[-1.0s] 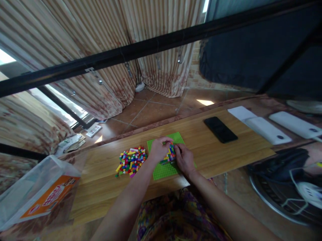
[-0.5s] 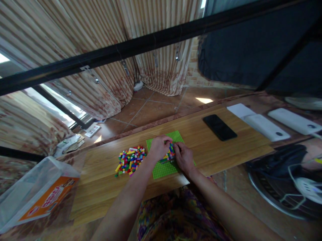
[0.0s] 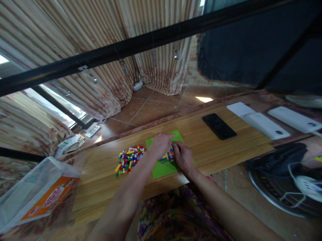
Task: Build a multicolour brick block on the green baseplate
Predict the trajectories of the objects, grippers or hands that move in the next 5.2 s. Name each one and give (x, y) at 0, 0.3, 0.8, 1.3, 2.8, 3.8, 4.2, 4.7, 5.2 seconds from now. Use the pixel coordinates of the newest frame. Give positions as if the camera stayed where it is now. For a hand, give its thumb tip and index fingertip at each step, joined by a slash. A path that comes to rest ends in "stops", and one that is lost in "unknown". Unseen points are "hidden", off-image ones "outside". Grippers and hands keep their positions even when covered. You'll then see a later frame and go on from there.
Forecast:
left hand: (169, 141)/(175, 138) (167, 140)/(170, 135) (169, 141)/(169, 137) (169, 141)/(170, 138) (165, 147)/(159, 139) (165, 155)/(159, 145) (161, 155)/(157, 147) (168, 163)/(159, 150) (170, 167)/(158, 149)
right hand: (175, 144)/(171, 147) (174, 145)/(171, 147) (174, 145)/(171, 147) (175, 145)/(171, 147) (175, 144)/(172, 148) (167, 147)/(171, 145) (173, 145)/(170, 145) (169, 146)/(170, 144) (172, 144)/(170, 147)

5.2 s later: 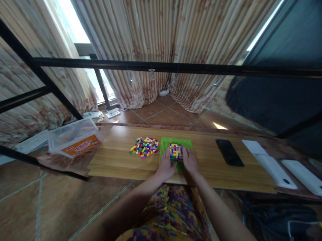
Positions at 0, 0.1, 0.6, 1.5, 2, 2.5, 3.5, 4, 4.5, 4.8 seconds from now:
left hand: (175, 164)/(171, 147) (175, 163)/(170, 145) (176, 164)/(171, 144) (173, 164)/(170, 146) (171, 166)/(170, 148) (171, 165)/(170, 149) (172, 154)/(167, 143) (172, 149)/(167, 141) (173, 150)/(168, 141) (161, 146)/(160, 139)
right hand: (185, 146)/(181, 149) (187, 144)/(181, 151) (178, 145)/(180, 149) (174, 130)/(179, 125) (171, 129)/(173, 123) (167, 134)/(170, 126) (185, 146)/(186, 142) (179, 146)/(179, 140) stops

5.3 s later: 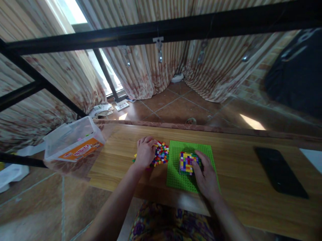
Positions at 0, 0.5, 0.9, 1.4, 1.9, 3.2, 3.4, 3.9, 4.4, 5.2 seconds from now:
small yellow brick: hidden (178, 160) (188, 173) (192, 151) (183, 151) stops
small yellow brick: hidden hidden hidden (175, 168) (168, 173) (166, 171) (166, 170) (167, 170) (166, 171) (166, 173)
left hand: (154, 146)/(158, 144) (175, 162)/(178, 159) (186, 175)/(188, 172) (176, 171)/(176, 168) (168, 176)/(168, 172) (168, 175)/(167, 170) (167, 174)/(166, 168) (167, 174)/(166, 168) (166, 177)/(164, 165) (167, 177)/(166, 168)
right hand: (194, 162)/(195, 153) (191, 167)/(187, 158) (190, 175)/(184, 171) (194, 153)/(189, 152) (185, 151)/(182, 154) (182, 150)/(179, 153) (183, 150)/(179, 152) (184, 160)/(179, 158) (167, 171)/(164, 170) (167, 173)/(161, 169)

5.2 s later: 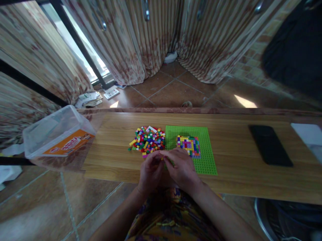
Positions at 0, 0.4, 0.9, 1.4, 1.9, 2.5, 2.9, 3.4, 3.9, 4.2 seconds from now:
right hand: (164, 158)/(158, 155) (164, 159)/(157, 153) (190, 133)/(185, 129) (183, 134)/(176, 128) (181, 135)/(178, 127) (181, 135)/(178, 128) (180, 135)/(177, 128) (183, 135)/(180, 130) (166, 158)/(163, 157) (166, 157)/(164, 160)

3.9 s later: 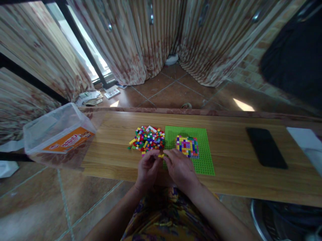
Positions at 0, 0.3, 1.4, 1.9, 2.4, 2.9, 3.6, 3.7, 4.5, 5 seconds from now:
small yellow brick: hidden hidden (162, 156) (162, 156) (162, 156) (163, 156) (163, 155) (169, 149) hidden hidden
right hand: (165, 157)/(162, 156) (165, 156)/(162, 159) (184, 135)/(181, 139) (184, 135)/(179, 138) (186, 135)/(181, 135) (175, 151)/(170, 148) (165, 155)/(164, 155) (172, 150)/(170, 150) (188, 136)/(184, 138) (186, 134)/(184, 138)

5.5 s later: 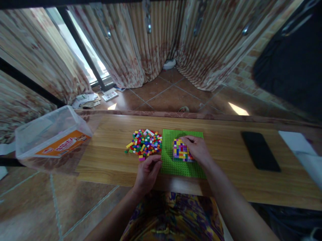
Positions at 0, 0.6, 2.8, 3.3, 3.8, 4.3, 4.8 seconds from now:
right hand: (181, 138)/(178, 141) (192, 135)/(185, 136) (187, 141)/(181, 141) (188, 138)/(183, 135) (185, 139)/(184, 134) (184, 139)/(180, 137) (192, 139)/(187, 137)

